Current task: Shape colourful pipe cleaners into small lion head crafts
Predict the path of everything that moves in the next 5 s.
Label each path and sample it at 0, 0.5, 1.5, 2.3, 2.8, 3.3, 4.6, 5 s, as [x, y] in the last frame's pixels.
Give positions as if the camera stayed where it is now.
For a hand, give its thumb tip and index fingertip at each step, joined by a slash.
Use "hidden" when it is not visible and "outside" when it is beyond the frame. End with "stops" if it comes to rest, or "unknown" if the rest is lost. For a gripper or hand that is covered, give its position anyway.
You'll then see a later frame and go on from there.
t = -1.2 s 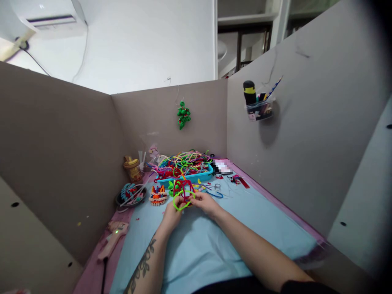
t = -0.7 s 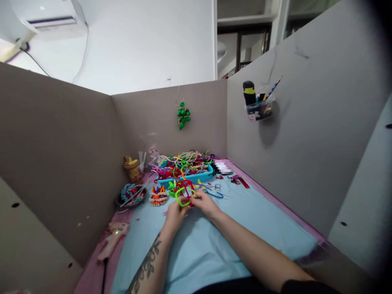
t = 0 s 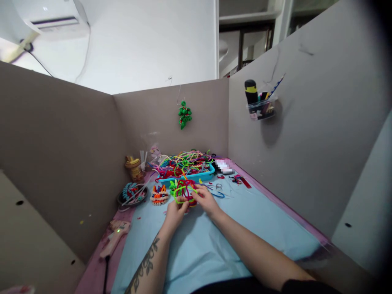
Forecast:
lime green pipe cleaner: [181, 194] [185, 191] [205, 212] [199, 222] [198, 223] [190, 227] [172, 198] [170, 199]
left hand: [190, 202]/[188, 203] [179, 195]/[172, 189] [187, 199]/[186, 198] [189, 202]/[187, 199] [190, 202]/[188, 201] [189, 205]/[185, 202] [184, 199]/[183, 202] [184, 198]/[182, 201]
right hand: [192, 194]/[192, 196] [201, 193]/[205, 199] [191, 202]/[189, 195] [188, 203]/[186, 204] [194, 197]/[193, 198] [189, 201]/[190, 203] [192, 193]/[196, 201] [193, 197]/[195, 200]

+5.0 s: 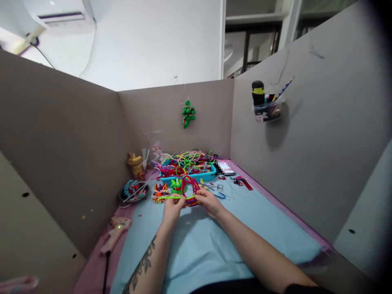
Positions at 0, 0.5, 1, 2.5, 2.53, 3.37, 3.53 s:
red multicoloured pipe cleaner lion head frame: [190, 193] [192, 191] [192, 190] [190, 191] [190, 191] [188, 191] [182, 187]
lime green pipe cleaner: [171, 197] [174, 197] [175, 199] [173, 198] [173, 198] [170, 197] [163, 199]

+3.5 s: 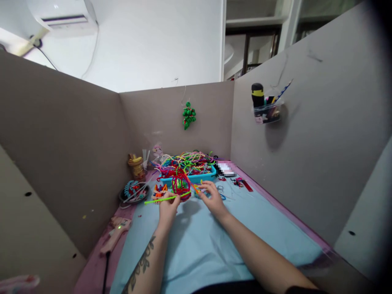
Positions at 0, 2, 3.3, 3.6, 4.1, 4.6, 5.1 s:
red multicoloured pipe cleaner lion head frame: [182, 188] [185, 194] [186, 190] [183, 196] [185, 199] [186, 198] [188, 196]
lime green pipe cleaner: [164, 199] [172, 202] [202, 177] [203, 179] [203, 184] [201, 184] [198, 178]
left hand: [181, 196]/[178, 198] [184, 204]/[184, 202] [183, 194]/[179, 189] [182, 194]/[176, 187] [187, 199]/[180, 188] [188, 199]/[181, 189] [189, 206]/[183, 187]
right hand: [199, 193]/[198, 188] [191, 200]/[187, 193] [193, 192]/[194, 193] [190, 196]/[192, 194] [193, 192]/[195, 194] [193, 194]/[196, 194] [193, 197]/[196, 195]

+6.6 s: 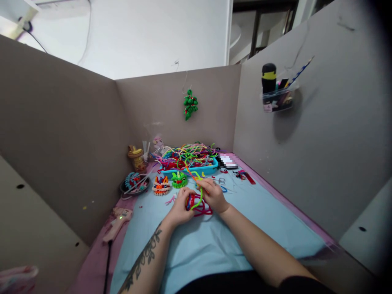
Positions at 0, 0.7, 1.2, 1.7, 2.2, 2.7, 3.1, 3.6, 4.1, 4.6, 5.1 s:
red multicoloured pipe cleaner lion head frame: [198, 204] [189, 195] [190, 195] [184, 192] [183, 192] [181, 190] [185, 194] [187, 195] [186, 194] [187, 194] [182, 190]
lime green pipe cleaner: [201, 194] [194, 200] [195, 198] [189, 200] [184, 191] [185, 203] [194, 211] [197, 208] [195, 210] [192, 218] [189, 200]
left hand: [190, 212]/[197, 197] [186, 201]/[186, 187] [189, 202]/[189, 188] [182, 199]/[182, 185] [183, 197]/[180, 185] [180, 196]/[177, 185] [187, 201]/[186, 188] [190, 202]/[188, 188] [187, 202]/[186, 188] [190, 202]/[188, 187] [188, 194]/[181, 183]
right hand: [203, 188]/[197, 182] [201, 191]/[193, 190] [195, 192]/[192, 189] [193, 201]/[185, 190] [191, 197]/[187, 197] [195, 200]/[190, 201] [191, 196]/[186, 192] [190, 195]/[189, 196] [189, 198]/[187, 199] [191, 197]/[191, 201] [196, 204]/[187, 200]

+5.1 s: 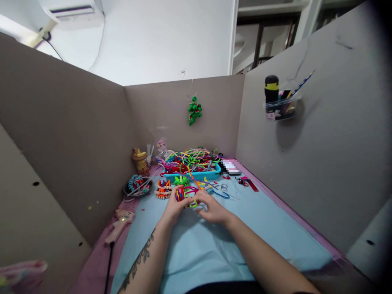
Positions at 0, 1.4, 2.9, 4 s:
red multicoloured pipe cleaner lion head frame: [185, 194] [192, 201] [192, 194] [198, 198]
lime green pipe cleaner: [192, 204] [180, 205] [199, 208] [216, 197]
left hand: [191, 198]/[184, 187] [196, 210]/[192, 193] [195, 203]/[191, 192] [197, 212]/[200, 210]
right hand: [199, 209]/[190, 204] [196, 202]/[193, 204] [198, 195]/[198, 197] [203, 191]/[203, 188]

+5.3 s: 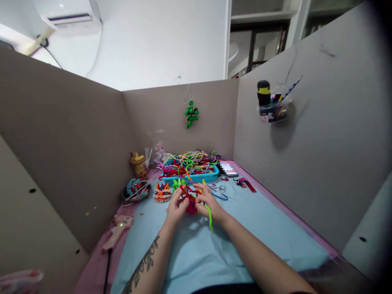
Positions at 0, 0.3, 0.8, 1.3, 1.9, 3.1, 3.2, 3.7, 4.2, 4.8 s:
lime green pipe cleaner: [209, 215] [207, 203] [196, 194] [177, 192] [176, 196] [192, 199] [192, 199] [192, 202] [193, 204] [191, 201]
left hand: [189, 199]/[187, 188] [193, 203]/[191, 192] [184, 195]/[176, 186] [186, 196]/[181, 190] [188, 202]/[193, 201] [190, 202]/[190, 205] [190, 201]/[189, 204] [189, 200]/[190, 202] [191, 202]/[191, 204] [188, 199]/[186, 203]
right hand: [197, 204]/[197, 207] [198, 197]/[198, 198] [196, 199]/[197, 191] [194, 201]/[197, 204] [195, 200]/[200, 203] [195, 197]/[201, 201] [196, 197]/[200, 200] [196, 203]/[197, 199] [197, 203]/[198, 201] [194, 203]/[192, 200]

